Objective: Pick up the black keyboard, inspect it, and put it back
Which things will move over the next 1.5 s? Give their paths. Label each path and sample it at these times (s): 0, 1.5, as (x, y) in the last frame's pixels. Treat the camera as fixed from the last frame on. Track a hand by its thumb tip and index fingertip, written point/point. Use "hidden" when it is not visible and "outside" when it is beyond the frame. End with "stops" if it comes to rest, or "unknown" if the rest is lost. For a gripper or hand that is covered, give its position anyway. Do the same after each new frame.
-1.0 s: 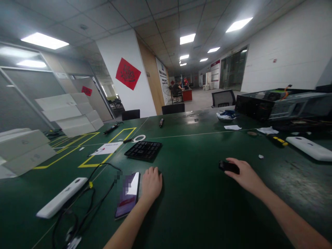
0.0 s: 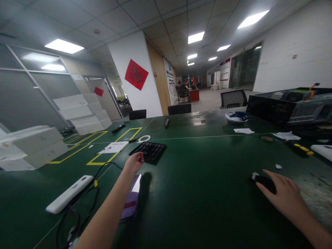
black keyboard: (149, 152) (172, 146)
left hand: (141, 154)/(142, 153) (168, 149)/(165, 152)

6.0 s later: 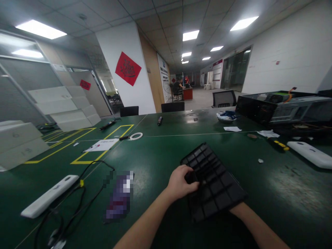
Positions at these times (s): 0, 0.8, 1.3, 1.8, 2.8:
black keyboard: (213, 183) (164, 155) stops
black computer mouse: hidden (206, 186) (206, 186) (222, 173) (241, 172)
left hand: (195, 182)/(192, 172) (157, 152)/(153, 153) (125, 157)/(128, 151) (128, 157)/(122, 154) (152, 146)/(152, 149)
right hand: (207, 187)/(204, 177) (206, 193)/(202, 179) (206, 193)/(202, 179) (221, 179)/(220, 167) (238, 173)/(242, 168)

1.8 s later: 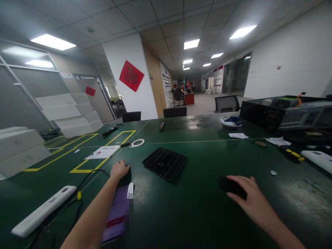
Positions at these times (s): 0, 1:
black computer mouse: (232, 187) (253, 185)
left hand: (129, 166)/(124, 161) (154, 154)/(154, 156)
right hand: (232, 193)/(229, 180) (249, 187)/(253, 180)

